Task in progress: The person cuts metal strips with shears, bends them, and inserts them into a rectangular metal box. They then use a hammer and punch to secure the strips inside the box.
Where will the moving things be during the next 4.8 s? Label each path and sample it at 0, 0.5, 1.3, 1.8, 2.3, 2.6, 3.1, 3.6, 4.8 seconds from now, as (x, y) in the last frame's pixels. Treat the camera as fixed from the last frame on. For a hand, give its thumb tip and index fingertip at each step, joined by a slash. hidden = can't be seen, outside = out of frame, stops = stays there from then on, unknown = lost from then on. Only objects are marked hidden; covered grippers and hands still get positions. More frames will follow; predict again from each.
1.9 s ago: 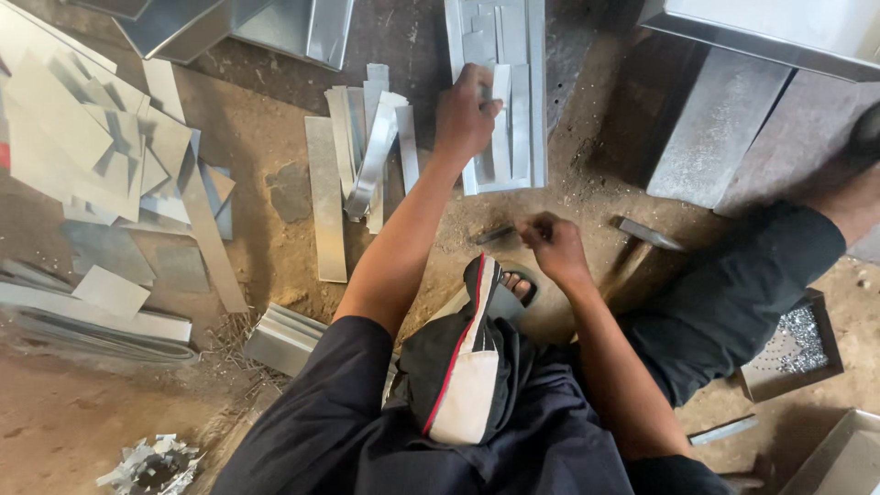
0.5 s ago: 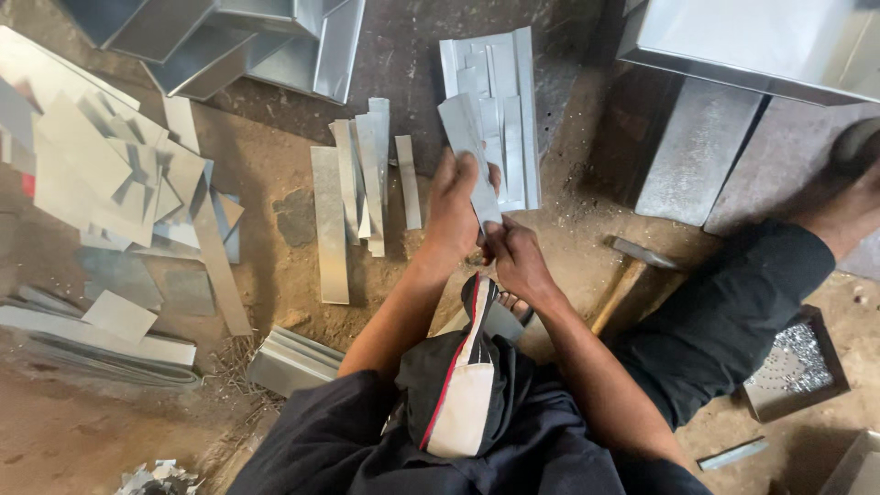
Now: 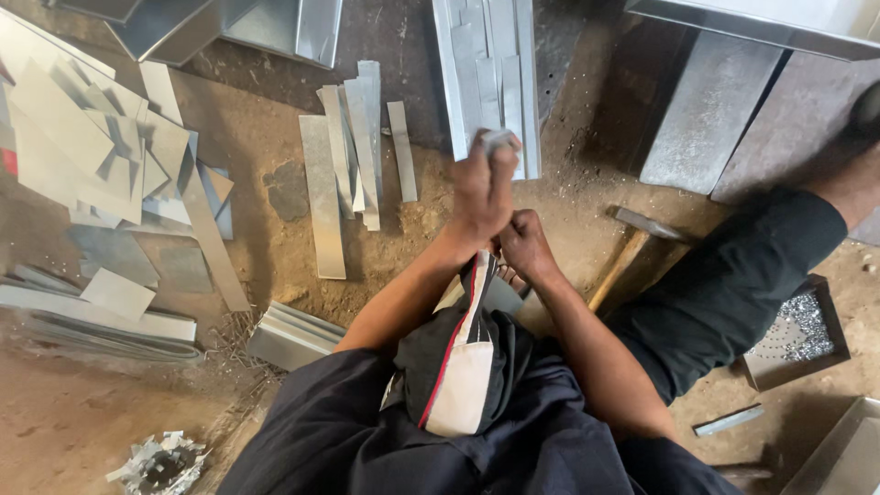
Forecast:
bent metal strip: (495, 186) (493, 197) (476, 84) (476, 102) (474, 92) (474, 92) (474, 92) (474, 92) hidden
shiny metal strip: (360, 140) (360, 140) (360, 140) (360, 140) (360, 140) (360, 140) (335, 154) (441, 111) (471, 92)
left hand: (489, 133)/(503, 139) (479, 110)/(494, 125) (474, 85)/(456, 34) (474, 111)/(463, 54) (455, 114)/(435, 68) (347, 149)/(309, 129) (341, 116)/(325, 109) (434, 85)/(430, 68) (375, 146)/(353, 139)
right hand: (494, 217)/(486, 239) (495, 247)/(488, 250) (489, 138)/(493, 133) (484, 147)/(491, 149) (512, 148)/(513, 116) (527, 171)/(534, 156) (537, 231)/(539, 219) (547, 230)/(547, 221) (546, 240)/(547, 231)

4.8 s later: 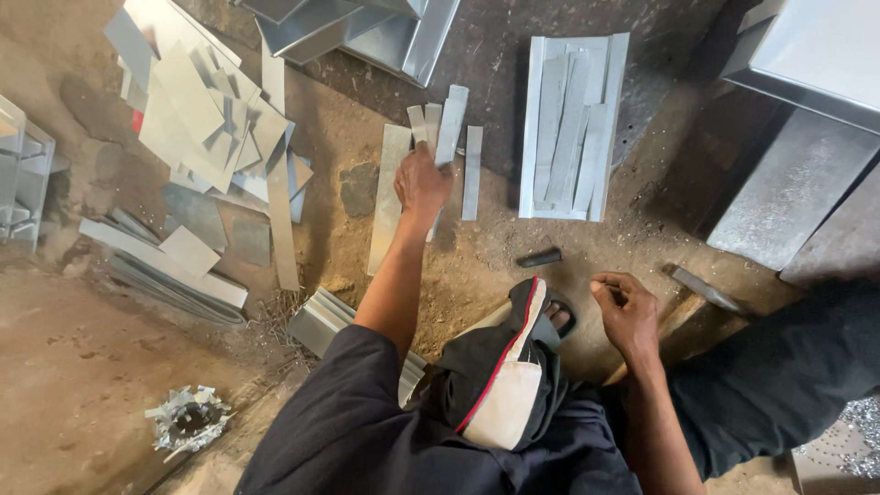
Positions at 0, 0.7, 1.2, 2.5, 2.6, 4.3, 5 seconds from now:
long flat metal strip: (445, 148) (585, 123) (587, 134) (587, 128) (587, 128) hidden hidden
narrow metal strip: (458, 133) (458, 133) (458, 133) (458, 133) (458, 133) (480, 178) (625, 240)
left hand: (447, 164)/(428, 155) (592, 113)/(569, 100) (592, 116)/(575, 89) (533, 162)/(519, 125) (533, 169)/(524, 130) (482, 176)/(466, 152) (590, 162)/(585, 129)
right hand: (597, 285)/(599, 277) (600, 289)/(604, 286) (605, 303)/(608, 299) (602, 199)/(597, 195) (600, 197)/(599, 180) (549, 272)/(548, 258) (576, 272)/(566, 269)

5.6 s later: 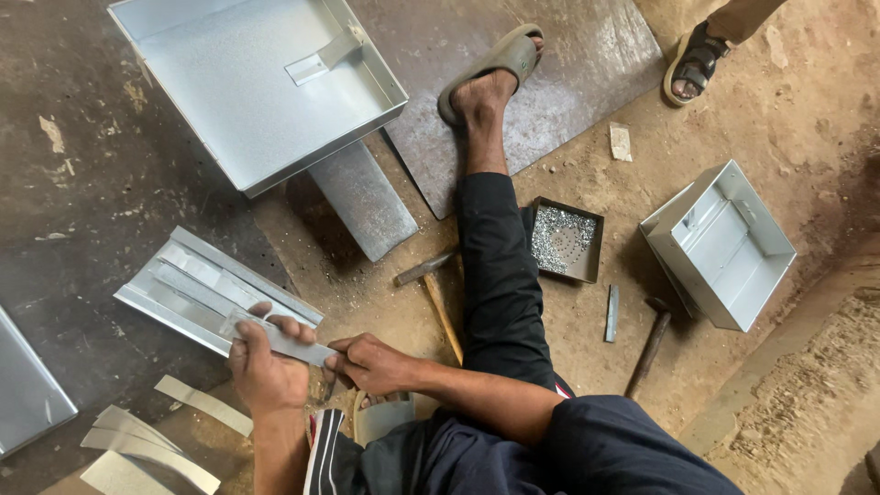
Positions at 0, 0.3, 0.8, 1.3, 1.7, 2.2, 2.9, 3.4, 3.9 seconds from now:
narrow metal strip: (286, 341) (317, 350) (296, 350) (315, 350) (239, 325) (213, 306) (224, 310) stops
short metal strip: (205, 404) (205, 404) (205, 404) (205, 404) (205, 404) (205, 404) (205, 404) (202, 354) (213, 314)
left hand: (243, 323)/(262, 313) (311, 330)/(316, 334) (253, 335)/(280, 331) (300, 346)/(298, 356) (246, 324)/(238, 331) (225, 310)/(181, 296) (207, 391)/(169, 393) (211, 362)/(185, 353) (224, 319)/(199, 315)
right hand: (326, 360)/(336, 378) (329, 363)/(346, 390) (338, 357)/(356, 371) (347, 364)/(352, 365) (289, 339)/(295, 336) (252, 319)/(258, 313) (338, 334)/(341, 329) (358, 348)/(358, 344) (369, 350)/(372, 344)

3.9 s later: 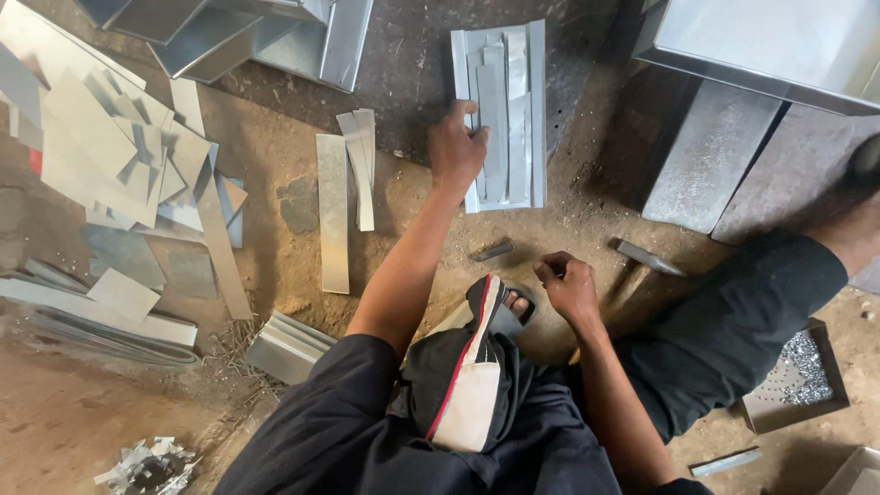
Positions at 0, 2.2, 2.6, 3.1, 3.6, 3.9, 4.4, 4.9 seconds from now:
pair of curved metal strips: (362, 166) (367, 156) (409, 158) (545, 188) (540, 180) (534, 181) (555, 180) (553, 202)
left hand: (485, 128)/(475, 106) (368, 163)/(351, 155) (423, 163)/(412, 150) (555, 129)/(573, 134) (544, 124)/(529, 99) (521, 107)/(517, 93) (564, 154)/(573, 154) (562, 181)/(565, 171)
right hand: (539, 264)/(542, 261) (561, 278)/(567, 275) (549, 263)/(553, 256) (542, 241)/(536, 257) (561, 227)/(540, 237) (553, 231)/(552, 225) (549, 229)/(542, 253) (552, 230)/(549, 263)

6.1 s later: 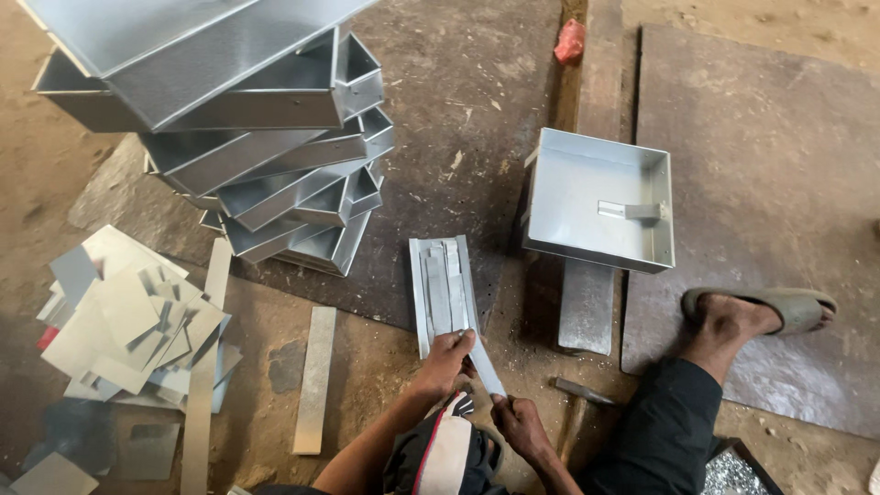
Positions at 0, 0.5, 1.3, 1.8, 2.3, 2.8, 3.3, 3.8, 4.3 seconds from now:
flanged metal channel panel holding strips: (444, 296) (444, 296) (444, 296) (444, 296) (444, 296) (444, 296) (444, 303) (443, 303) (491, 333)
pair of curved metal strips: (484, 366) (484, 362) (492, 349) (493, 353) (474, 370) (456, 306) (452, 308) (452, 304) hidden
left hand: (469, 332)/(482, 346) (473, 328)/(484, 338) (495, 341)/(499, 336) (492, 346)/(495, 339) (479, 364)/(480, 356) (429, 298)/(397, 281) (451, 305)/(415, 287) (448, 305)/(423, 290) (494, 336)/(470, 315)
right hand: (495, 395)/(500, 424) (495, 390)/(501, 418) (508, 385)/(510, 412) (505, 384)/(505, 411) (489, 401)/(489, 409) (465, 329)/(468, 326) (458, 335)/(464, 332) (455, 322)/(461, 324) (487, 359)/(493, 357)

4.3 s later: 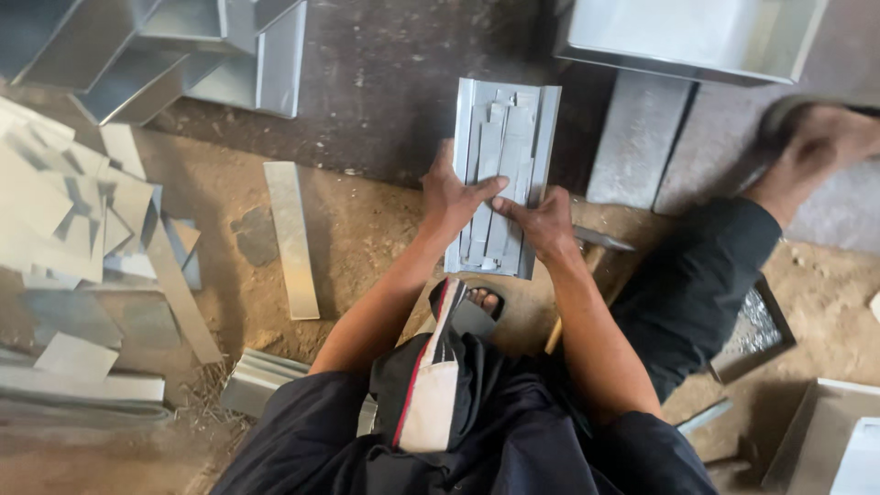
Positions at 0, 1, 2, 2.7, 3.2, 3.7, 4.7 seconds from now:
flanged metal channel panel holding strips: (502, 179) (642, 266) (758, 301) (774, 260) outside outside outside
square metal box with inner bracket: (694, 34) (694, 34) outside (722, 80) hidden hidden hidden
left hand: (505, 179)/(472, 146) (489, 214)/(494, 188) (642, 70)/(687, 8) (602, 198)/(624, 177) outside outside outside
right hand: (495, 202)/(502, 197) (597, 256)/(603, 243) (705, 302)/(703, 319) (716, 263)/(716, 276) (812, 292)/(816, 227) (778, 434)/(779, 377) (860, 473)/(801, 344)

